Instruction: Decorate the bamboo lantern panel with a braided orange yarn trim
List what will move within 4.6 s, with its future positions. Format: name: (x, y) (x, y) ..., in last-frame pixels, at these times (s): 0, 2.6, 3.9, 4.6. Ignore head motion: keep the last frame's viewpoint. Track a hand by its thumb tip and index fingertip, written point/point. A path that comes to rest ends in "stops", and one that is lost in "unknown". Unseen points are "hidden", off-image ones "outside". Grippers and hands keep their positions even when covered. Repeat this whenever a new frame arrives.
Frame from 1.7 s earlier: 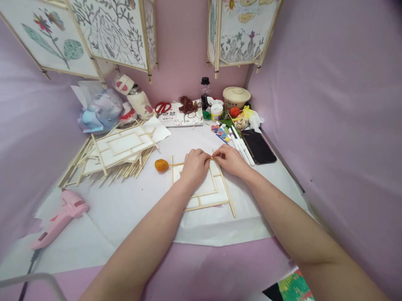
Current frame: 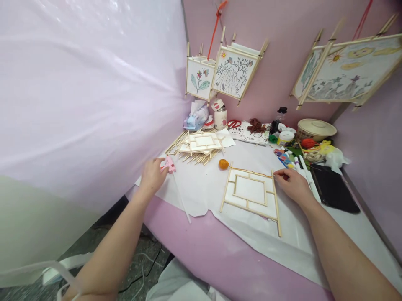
pink hot glue gun: (167, 166) (154, 165) (166, 166) (166, 166)
left hand: (168, 168)/(167, 161) (157, 175)/(149, 170) (161, 174)/(158, 170) (161, 175)/(158, 171)
right hand: (277, 176)/(274, 176) (288, 178)/(284, 175) stops

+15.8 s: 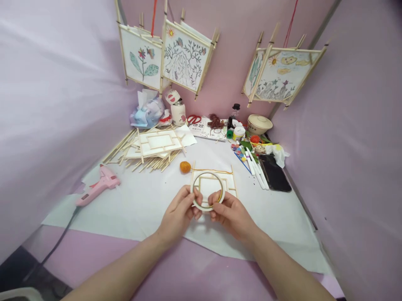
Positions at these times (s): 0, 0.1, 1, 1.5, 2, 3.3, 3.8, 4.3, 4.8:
white tape roll: (207, 191) (200, 198) (202, 211) (202, 205) (202, 207) (214, 217) (209, 218) (215, 208) (219, 203)
left hand: (197, 192)/(198, 200) (189, 187)/(190, 199) (197, 189)/(193, 204) (194, 186)/(194, 199) (193, 187)/(196, 199) (204, 202)/(204, 220) (206, 202)/(209, 213) (206, 206)/(211, 214) (209, 207)/(216, 204)
right hand: (213, 202)/(213, 204) (209, 205)/(208, 208) (224, 191)/(226, 206) (215, 200)/(212, 189) (222, 191)/(215, 196) (229, 199)/(226, 215) (221, 201)/(213, 193) (223, 190)/(222, 193) (229, 185)/(228, 193)

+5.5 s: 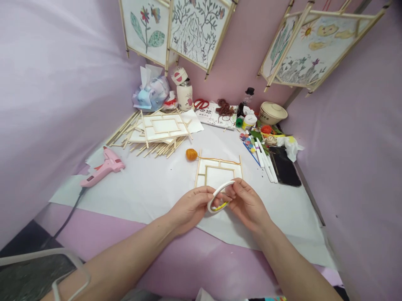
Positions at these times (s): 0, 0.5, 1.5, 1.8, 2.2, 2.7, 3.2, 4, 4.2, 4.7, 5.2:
white tape roll: (222, 196) (221, 197) (220, 204) (234, 192) (232, 185) (212, 192) (204, 186) (204, 202) stops
left hand: (216, 196)/(220, 199) (217, 196)/(220, 199) (214, 192)/(217, 200) (221, 201)/(222, 203) (215, 193)/(213, 185) (203, 181)/(206, 187) (196, 174)/(200, 177) (200, 187)/(209, 181) (202, 189)/(212, 184) (198, 189)/(210, 183) (199, 188)/(210, 183)
right hand: (236, 181)/(236, 189) (235, 183)/(230, 180) (229, 193)/(227, 194) (250, 178)/(250, 181) (249, 181)/(249, 180) (239, 177)/(233, 176) (236, 160)/(233, 164) (217, 194)/(213, 185) (215, 201)/(213, 188) (213, 202)/(210, 198) (214, 199)/(214, 199)

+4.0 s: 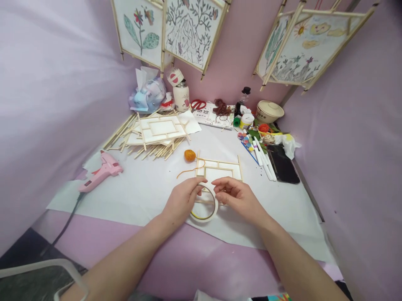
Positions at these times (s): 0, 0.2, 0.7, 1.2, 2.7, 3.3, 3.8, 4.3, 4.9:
white tape roll: (203, 203) (206, 202) (205, 203) (206, 203) (203, 202) (188, 172) (202, 187) (218, 182) (221, 184)
bamboo lantern panel: (218, 177) (218, 177) (218, 177) (218, 177) (218, 177) (219, 181) (222, 187) stops
left hand: (199, 188)/(208, 182) (201, 190)/(211, 185) (197, 190)/(209, 184) (198, 189)/(209, 184) (203, 184)/(211, 183) (191, 159)/(193, 162) (208, 170)/(212, 176) (225, 171)/(230, 173) (225, 173)/(231, 169)
right hand: (216, 195)/(212, 186) (214, 202)/(211, 189) (212, 203)/(208, 199) (213, 200)/(213, 199) (223, 187)/(220, 186) (239, 174)/(231, 172) (240, 174)/(234, 172) (236, 174)/(233, 177) (236, 176)/(236, 179)

